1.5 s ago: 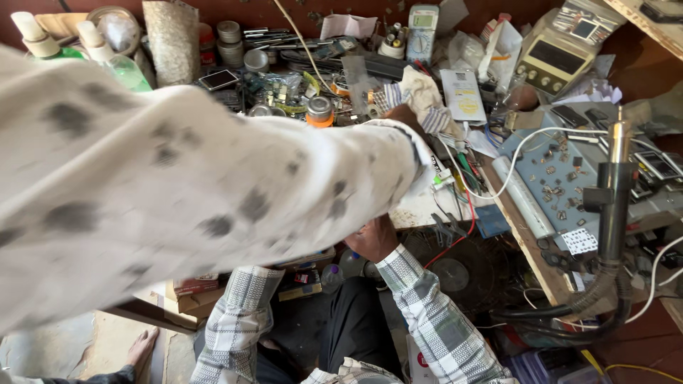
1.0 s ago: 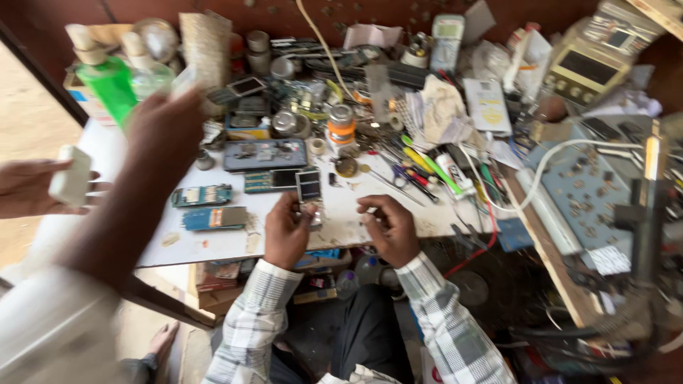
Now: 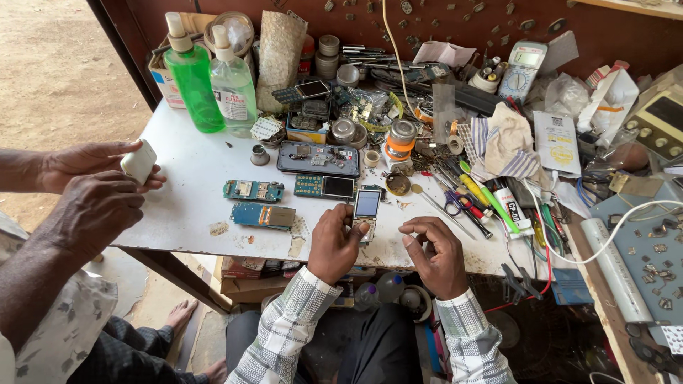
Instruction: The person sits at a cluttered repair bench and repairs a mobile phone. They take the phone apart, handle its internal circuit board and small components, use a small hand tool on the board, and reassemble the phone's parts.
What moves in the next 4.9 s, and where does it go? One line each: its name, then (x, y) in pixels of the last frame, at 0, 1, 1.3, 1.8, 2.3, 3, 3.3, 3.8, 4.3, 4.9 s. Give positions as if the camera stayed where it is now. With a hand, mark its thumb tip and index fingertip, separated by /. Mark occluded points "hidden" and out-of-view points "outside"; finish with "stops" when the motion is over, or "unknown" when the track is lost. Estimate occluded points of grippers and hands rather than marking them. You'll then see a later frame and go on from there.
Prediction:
right hand: (406, 238)/(405, 231) (407, 226)/(406, 215) (364, 160)/(361, 149) (323, 146)/(320, 147) (323, 147)/(323, 140) (410, 243)/(411, 237) (441, 227)/(431, 216) (413, 228)/(415, 215) (373, 231)/(380, 225) (369, 230)/(378, 224)

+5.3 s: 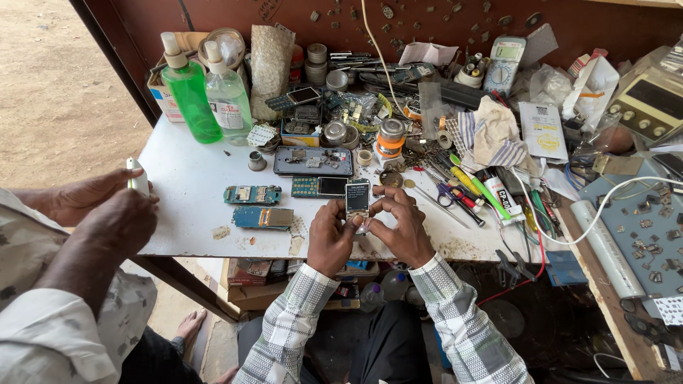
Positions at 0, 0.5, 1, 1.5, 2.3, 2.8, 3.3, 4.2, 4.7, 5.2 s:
phone circuit board with screen: (357, 206) (357, 206) (357, 206) (358, 208) (361, 208) (360, 206) (351, 205) (366, 211) stops
left hand: (360, 216)/(351, 210) (360, 216)/(352, 210) (360, 215)/(351, 211) (362, 216)/(353, 211) (364, 219)/(357, 212) (363, 219)/(353, 192) (349, 209)/(360, 189) (350, 206)/(381, 184) (347, 206)/(367, 173) (350, 209)/(370, 177)
right hand: (364, 224)/(371, 218) (363, 223)/(373, 218) (366, 223)/(371, 213) (370, 218)/(367, 207) (372, 219)/(368, 200) (377, 216)/(373, 199) (416, 218)/(417, 212) (414, 213)/(411, 206) (395, 217)/(397, 197) (397, 211)/(398, 199)

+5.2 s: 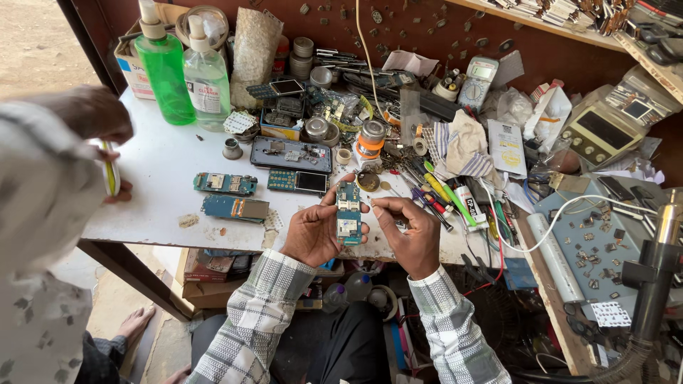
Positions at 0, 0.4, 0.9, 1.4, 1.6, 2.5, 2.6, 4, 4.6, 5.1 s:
left hand: (332, 204)/(353, 174) (334, 205)/(352, 177) (336, 209)/(353, 177) (335, 213)/(359, 182) (332, 209)/(356, 180) (341, 216)/(362, 184) stops
right hand: (377, 210)/(380, 198) (359, 213)/(357, 205) (360, 222)/(356, 213) (362, 223)/(370, 207) (362, 222)/(367, 203) (364, 218)/(368, 204) (364, 218)/(368, 204) (369, 223)/(371, 208) (368, 223)/(373, 209) (389, 213)/(391, 201)

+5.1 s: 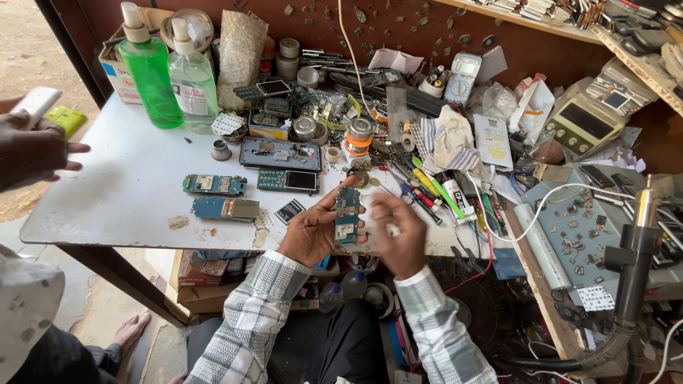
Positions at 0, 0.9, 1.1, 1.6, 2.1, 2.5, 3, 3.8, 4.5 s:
phone circuit board with screen: (347, 214) (346, 213) (340, 209) (335, 211) (330, 208) (309, 204) (239, 218) (285, 215) (312, 201)
flat phone battery: hidden hidden (381, 212) (420, 229) outside hidden hidden hidden hidden
black phone battery with white label: (289, 211) (289, 211) (289, 211) (289, 211) (289, 211) (289, 211) (289, 211) (359, 220) (385, 214)
left hand: (333, 214)/(352, 179) (333, 212)/(349, 177) (328, 208)/(339, 172) (320, 209)/(333, 174) (320, 209)/(327, 176) (295, 204)/(298, 169) (221, 226)/(223, 191) (269, 217)/(275, 199) (317, 203)/(298, 166)
right hand: (377, 207)/(378, 195) (356, 214)/(361, 203) (386, 209)/(393, 189) (424, 237)/(427, 224) outside outside (321, 223)/(307, 205) (356, 219)/(365, 206) (385, 216)/(382, 208)

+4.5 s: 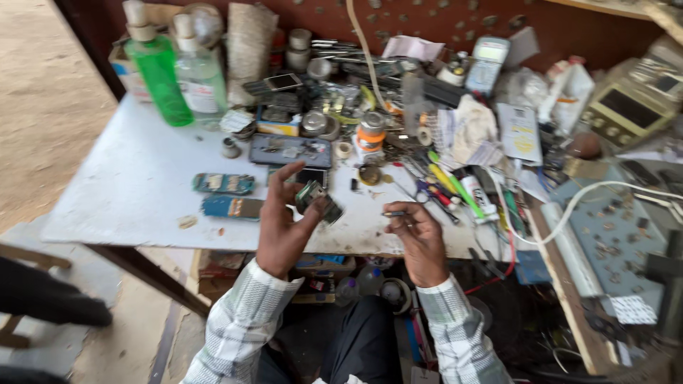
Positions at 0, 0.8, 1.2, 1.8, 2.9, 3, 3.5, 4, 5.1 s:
phone circuit board with screen: (317, 202) (349, 201) (349, 203) (346, 203) (350, 208) (349, 208) (349, 208) (350, 208) (358, 212)
black phone battery with white label: (396, 214) (386, 211) (382, 206) (350, 202) (353, 210) (352, 210) (353, 211) (353, 211) (364, 211)
left hand: (321, 204)/(302, 165) (332, 185)/(352, 178) (333, 188)/(347, 180) (334, 189)/(345, 181) (339, 202)/(348, 192) (339, 202)/(347, 192) (340, 203)/(346, 193) (340, 203)/(347, 193) (351, 205)/(364, 193)
right hand: (395, 217)/(392, 209) (386, 211)/(382, 206) (378, 204)/(380, 201) (347, 221)/(345, 193) (355, 226)/(353, 205) (355, 225)/(352, 205) (355, 226)/(353, 205) (357, 226)/(353, 206) (358, 226)/(370, 190)

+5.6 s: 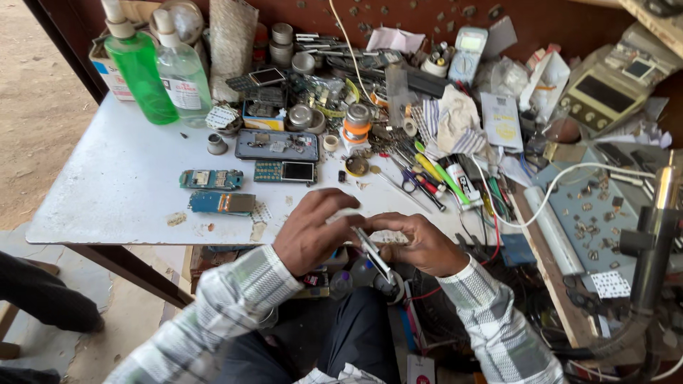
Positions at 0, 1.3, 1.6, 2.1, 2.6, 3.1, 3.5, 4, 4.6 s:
phone circuit board with screen: (370, 251) (362, 209) (349, 184) (338, 185) stops
left hand: (350, 240)/(363, 225) (356, 224)/(353, 204) (352, 197)/(343, 190) (343, 196)/(325, 192) stops
right hand: (378, 256)/(361, 230) (383, 208)/(363, 199) (357, 206)/(353, 195) (349, 200)/(348, 197) stops

